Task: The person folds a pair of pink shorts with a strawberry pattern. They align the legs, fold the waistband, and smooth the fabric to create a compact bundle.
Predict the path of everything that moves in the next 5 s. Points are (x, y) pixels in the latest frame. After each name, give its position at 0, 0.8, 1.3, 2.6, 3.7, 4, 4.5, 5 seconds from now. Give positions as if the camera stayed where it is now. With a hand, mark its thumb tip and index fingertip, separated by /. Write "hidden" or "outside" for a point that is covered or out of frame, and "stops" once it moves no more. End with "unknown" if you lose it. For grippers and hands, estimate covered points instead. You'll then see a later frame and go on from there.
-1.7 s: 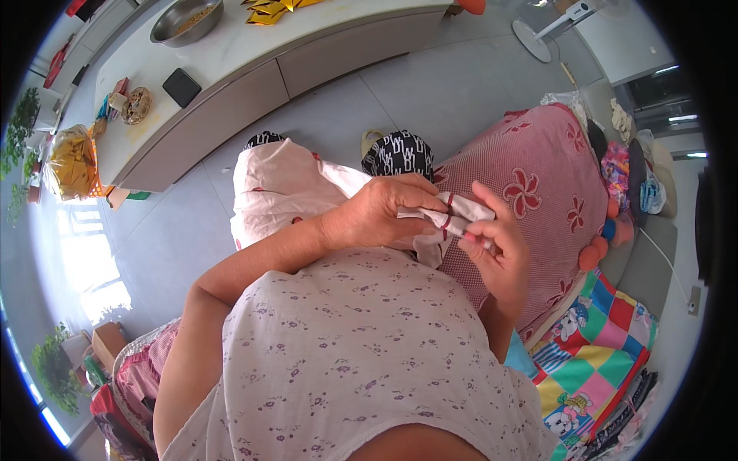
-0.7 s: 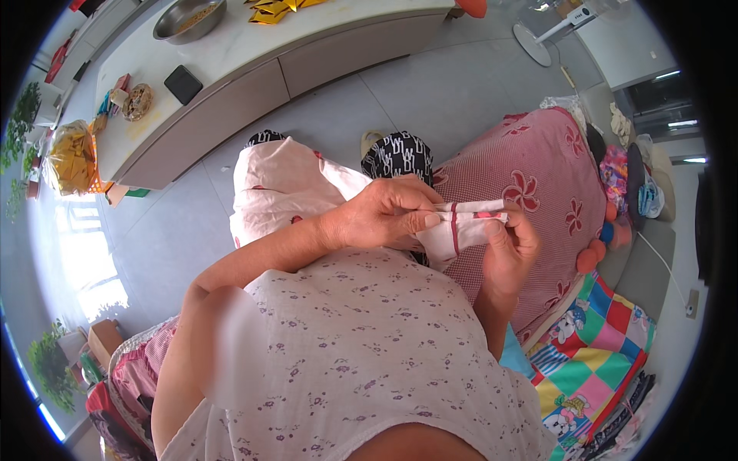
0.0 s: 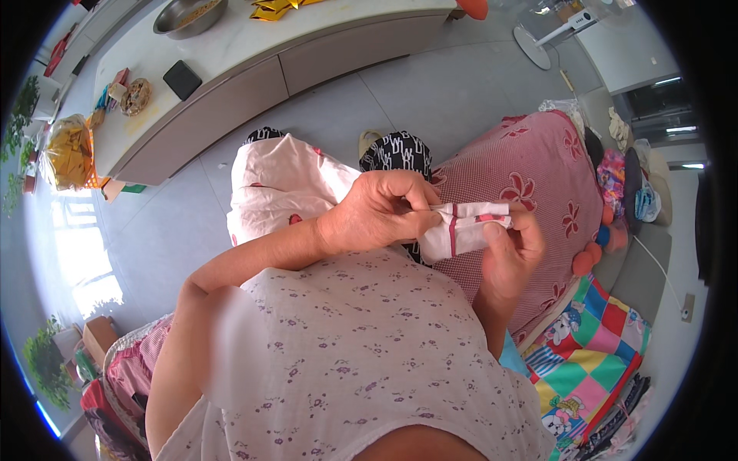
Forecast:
pink strawberry-print pants: (306, 186) (303, 186) (321, 181) (320, 182) (327, 183) stops
left hand: (433, 223)/(427, 222) (424, 189)/(438, 172) (434, 209)/(425, 191) (391, 149)/(415, 151) (421, 202)/(427, 172) (423, 204)/(429, 183) (417, 215)/(429, 178) (425, 209)/(430, 183)
right hand: (488, 227)/(498, 221) (459, 214)/(470, 205) (448, 203)/(459, 201) (446, 211)/(449, 208) (445, 221)/(451, 211) (449, 222)/(453, 209) (458, 222)/(461, 218) (449, 224)/(449, 223)

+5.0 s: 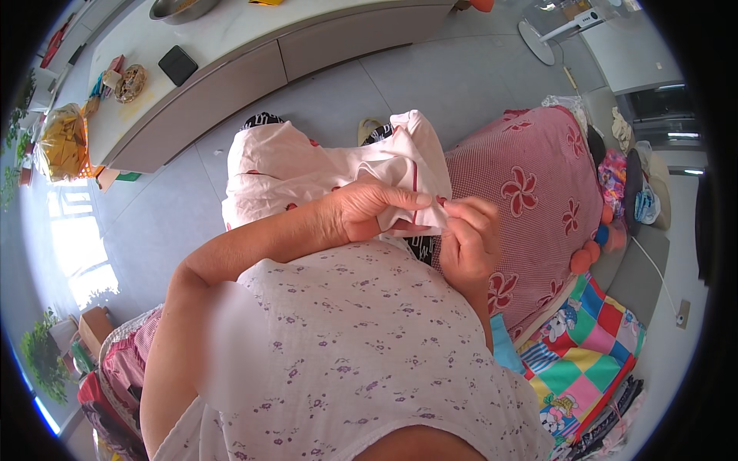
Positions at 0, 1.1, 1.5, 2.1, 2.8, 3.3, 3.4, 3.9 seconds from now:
left hand: (429, 202)/(435, 175) (423, 198)/(428, 171) (428, 197)/(432, 171) (428, 201)/(432, 176) (409, 159)/(425, 156) (399, 145)/(424, 152) (394, 140)/(425, 150) (388, 133)/(433, 150)
right hand: (453, 219)/(454, 218) (443, 216)/(450, 207) (441, 214)/(450, 203) (439, 205)/(447, 204) (445, 216)/(453, 218) (453, 224)/(460, 225) (453, 224)/(459, 225) (444, 217)/(463, 199)

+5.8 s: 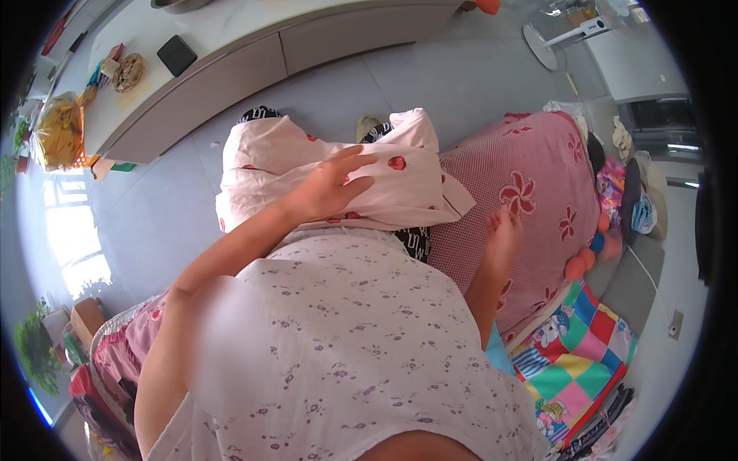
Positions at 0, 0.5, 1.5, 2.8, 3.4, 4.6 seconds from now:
pink strawberry-print pants: (369, 184) (364, 179) (380, 194) (310, 171) stops
left hand: (373, 185)/(380, 157) (357, 208)/(363, 183) (397, 175)/(411, 159) (401, 180)/(402, 167) (398, 173)/(394, 178) (386, 190)/(399, 178)
right hand: (504, 205)/(500, 207) (467, 193)/(466, 189) (517, 236)/(505, 216) (417, 204)/(427, 194) (464, 185)/(454, 185) (491, 189)/(478, 191)

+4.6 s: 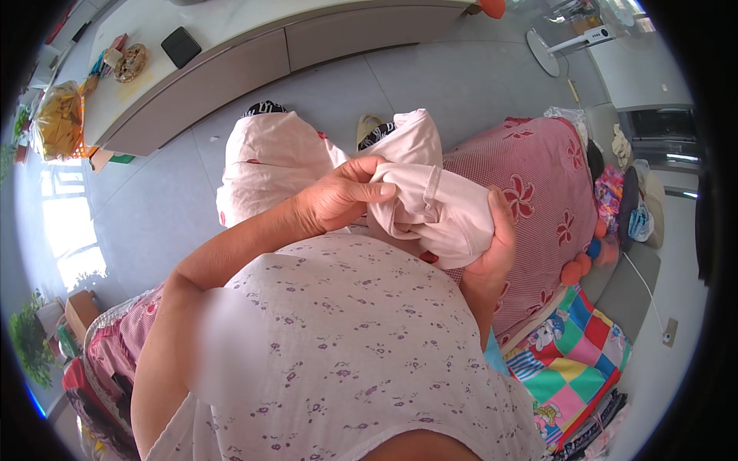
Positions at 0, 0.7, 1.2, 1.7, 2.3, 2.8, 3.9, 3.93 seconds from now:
pink strawberry-print pants: (321, 167) (321, 168) (344, 170) (354, 176) (353, 174) (353, 175) (365, 180) (365, 180)
left hand: (393, 188)/(405, 177) (388, 166)/(396, 164) (401, 241)/(429, 230) (390, 316)/(431, 297) (388, 312)/(428, 294) (397, 300)/(423, 272) (359, 135)/(367, 148) (358, 136)/(366, 149)
right hand: (495, 192)/(482, 194) (498, 212)/(485, 218) (473, 200)/(474, 197) (474, 204)/(464, 171) (477, 194)/(460, 164) (486, 192)/(469, 169) (482, 202)/(474, 200) (482, 201)/(473, 200)

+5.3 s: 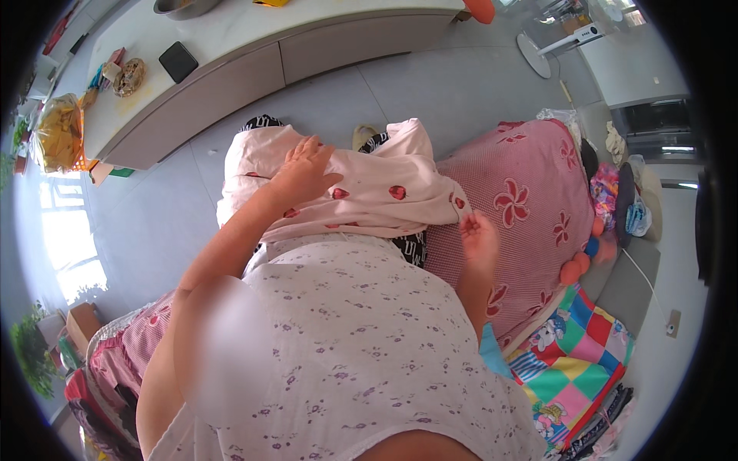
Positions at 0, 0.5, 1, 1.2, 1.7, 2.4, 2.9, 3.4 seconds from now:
pink strawberry-print pants: (352, 188) (335, 191) (331, 190) (328, 190) (298, 179) (359, 190) (361, 203) (363, 212)
left hand: (336, 179)/(330, 145) (244, 149)/(219, 132) (220, 200)/(234, 202) (214, 204)/(227, 199) (201, 189)/(133, 150) (308, 240)/(359, 165) (314, 242)/(365, 156) (323, 242)/(385, 175)
right hand: (478, 214)/(476, 213) (458, 212)/(456, 208) (492, 201)/(496, 195) (440, 214)/(451, 195) (401, 226)/(402, 196) (367, 235)/(357, 144) (391, 246)/(379, 197) (385, 247)/(395, 220)

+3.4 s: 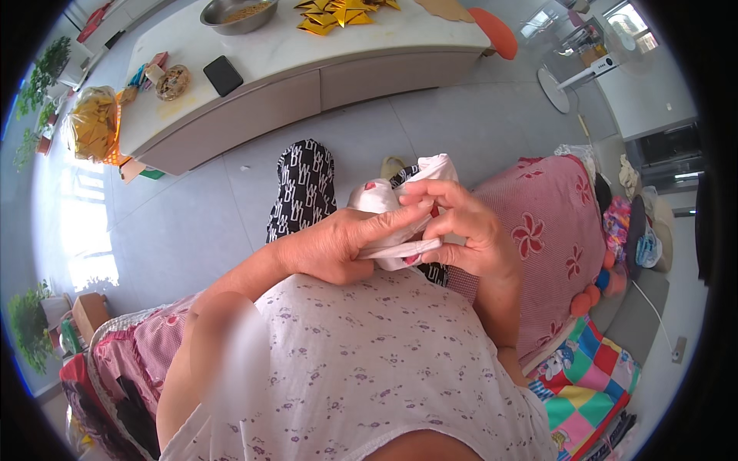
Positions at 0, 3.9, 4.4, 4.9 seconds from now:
pink strawberry-print pants: (394, 236) (589, 100) (595, 90) (592, 106)
left hand: (365, 258)/(427, 203) (443, 268)/(463, 261) (448, 277)/(467, 271) (464, 274)/(485, 269)

